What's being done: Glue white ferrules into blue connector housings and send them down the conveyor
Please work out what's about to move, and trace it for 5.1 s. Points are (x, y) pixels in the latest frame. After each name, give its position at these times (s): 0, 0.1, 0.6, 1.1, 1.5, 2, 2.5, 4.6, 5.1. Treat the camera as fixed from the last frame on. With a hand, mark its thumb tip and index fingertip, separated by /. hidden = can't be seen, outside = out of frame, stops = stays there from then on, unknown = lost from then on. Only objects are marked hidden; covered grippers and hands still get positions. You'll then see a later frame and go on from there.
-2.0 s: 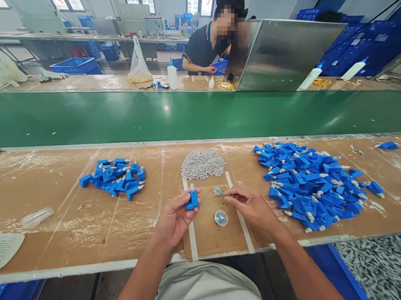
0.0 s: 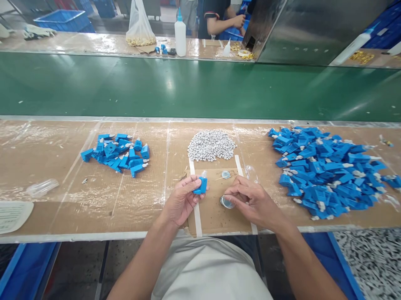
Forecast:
blue connector housing with white tip: (200, 185) (201, 185) (209, 188) (229, 197) (229, 198) (228, 197) (216, 194) hidden (217, 190)
thin wooden glue stick: (228, 198) (228, 199) (236, 195) (243, 189) (241, 190) (238, 190) (243, 194) hidden hidden
left hand: (203, 180)/(203, 180) (203, 181)/(204, 180) (209, 183)/(211, 186) (229, 190)/(235, 196) (229, 191)/(235, 198) (228, 190)/(231, 197) (215, 188)/(218, 191) unknown
right hand: (228, 196)/(226, 199) (229, 198)/(227, 202) (244, 190)/(240, 194) (259, 187)/(256, 187) (253, 187)/(250, 188) (245, 190)/(242, 190) (248, 192)/(245, 191) unknown

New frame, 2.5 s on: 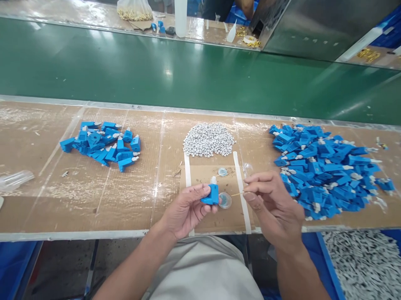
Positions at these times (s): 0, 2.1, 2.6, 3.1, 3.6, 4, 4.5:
blue connector housing with white tip: (211, 194) hidden (213, 190) (220, 188) (220, 185) (222, 191) (227, 202)
small grey-white ferrule: hidden hidden (245, 186) (237, 184) (227, 181) (229, 185) (237, 197)

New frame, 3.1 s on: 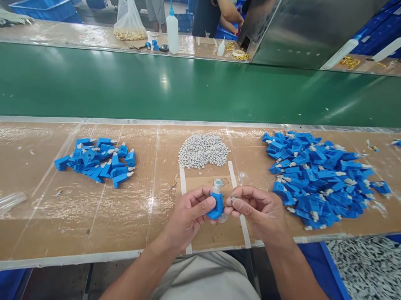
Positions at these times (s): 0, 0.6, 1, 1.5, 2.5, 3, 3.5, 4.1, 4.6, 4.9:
blue connector housing with white tip: (216, 205) (215, 202) (217, 208) (222, 222) hidden hidden hidden hidden hidden hidden
blue connector housing with white tip: hidden hidden hidden hidden hidden (266, 182) (204, 195) (200, 199) (217, 215) (220, 221)
thin wooden glue stick: hidden hidden hidden hidden (221, 211) (221, 211) (221, 211) (222, 212) (240, 208) (232, 211)
small grey-white ferrule: (232, 200) (222, 197) (224, 203) (232, 216) hidden hidden hidden hidden hidden hidden
left hand: (217, 198)/(219, 199) (215, 196)/(219, 195) (222, 203)/(228, 201) (231, 216)/(240, 226) unknown
right hand: (233, 201)/(231, 200) (222, 198)/(223, 203) (224, 204)/(227, 206) (231, 218)/(222, 198) (273, 146)/(276, 140) (281, 177)/(253, 181) (236, 206)/(233, 197) (226, 216)/(221, 215) (252, 204)/(249, 204) (247, 208)/(244, 210)

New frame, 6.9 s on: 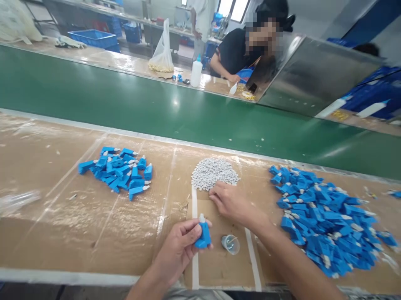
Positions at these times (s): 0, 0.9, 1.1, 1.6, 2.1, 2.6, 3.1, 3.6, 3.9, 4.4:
blue connector housing with white tip: (202, 234) (219, 234) (235, 243) (242, 252) (237, 247) (245, 252) (240, 254) hidden hidden hidden
small grey-white ferrule: hidden (293, 235) (276, 246) (250, 246) (243, 242) hidden hidden hidden hidden hidden
left hand: (202, 226)/(210, 225) (222, 228)/(221, 221) (238, 238)/(242, 236) (246, 247)/(246, 238) (244, 243)/(240, 236) (251, 245)/(246, 248) (252, 250)/(244, 251) (156, 169)/(155, 166) (226, 232)/(224, 217) (270, 228)/(268, 220)
right hand: (213, 195)/(212, 201) (300, 230)/(289, 238) (278, 247)/(272, 246) (251, 246)/(250, 250) (244, 243)/(244, 246) (252, 246)/(240, 230) (245, 247)/(233, 230) (287, 203)/(286, 198) (280, 205)/(278, 205) (269, 238)/(276, 236)

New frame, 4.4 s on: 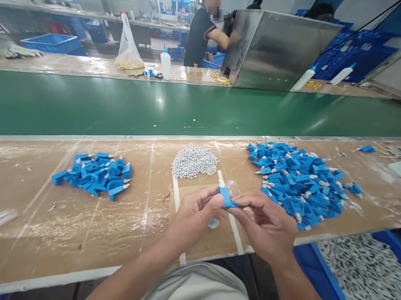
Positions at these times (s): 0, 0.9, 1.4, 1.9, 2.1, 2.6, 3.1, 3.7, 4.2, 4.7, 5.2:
blue connector housing with white tip: (227, 198) (187, 207) (199, 216) (208, 222) (208, 221) (207, 223) (187, 216) (183, 217) (187, 208) (206, 207) (205, 214)
thin wooden glue stick: (213, 220) (215, 219) (221, 217) (219, 212) (218, 212) (217, 214) (216, 220) (213, 219) stops
small grey-white ferrule: hidden hidden hidden hidden hidden hidden hidden hidden (206, 180) (212, 198) (210, 206)
left hand: (226, 200)/(232, 194) (189, 200)/(195, 198) (200, 208)/(207, 213) (209, 213)/(219, 217) (209, 212)/(218, 217) (208, 215)/(217, 219) (188, 211)/(194, 210) (181, 210)/(188, 210) (186, 202)/(192, 201) (206, 198)/(214, 199) (205, 203)/(206, 211)
right hand: (232, 209)/(234, 206) (216, 218)/(213, 218) (227, 213)/(226, 215) (227, 209)/(226, 210) (225, 209)/(223, 210) (223, 214)/(220, 213) (221, 218)/(218, 216) (198, 178)/(197, 182) (204, 178)/(205, 184) (215, 195)/(213, 202) (216, 205)/(211, 209)

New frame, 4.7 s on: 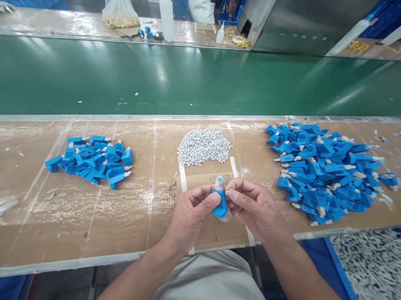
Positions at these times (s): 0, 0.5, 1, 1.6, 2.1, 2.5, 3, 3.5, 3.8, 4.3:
blue connector housing with white tip: (220, 203) (217, 210) (217, 213) (225, 222) hidden hidden hidden hidden hidden hidden
blue connector housing with white tip: hidden hidden hidden hidden hidden hidden hidden (194, 190) (184, 203) (189, 207)
small grey-white ferrule: (227, 193) (225, 203) (222, 205) hidden hidden hidden hidden hidden hidden hidden
left hand: (221, 194)/(229, 193) (217, 197)/(219, 207) (218, 201)/(220, 206) (228, 208)/(228, 224) (123, 166)/(122, 160) unknown
right hand: (231, 191)/(228, 197) (232, 202)/(227, 208) (235, 207)/(223, 213) (236, 214)/(221, 200) (240, 212)/(228, 192) (284, 140)/(282, 133) (274, 142)/(274, 144) (250, 210)/(249, 198) (229, 208)/(227, 210) (233, 217)/(228, 219)

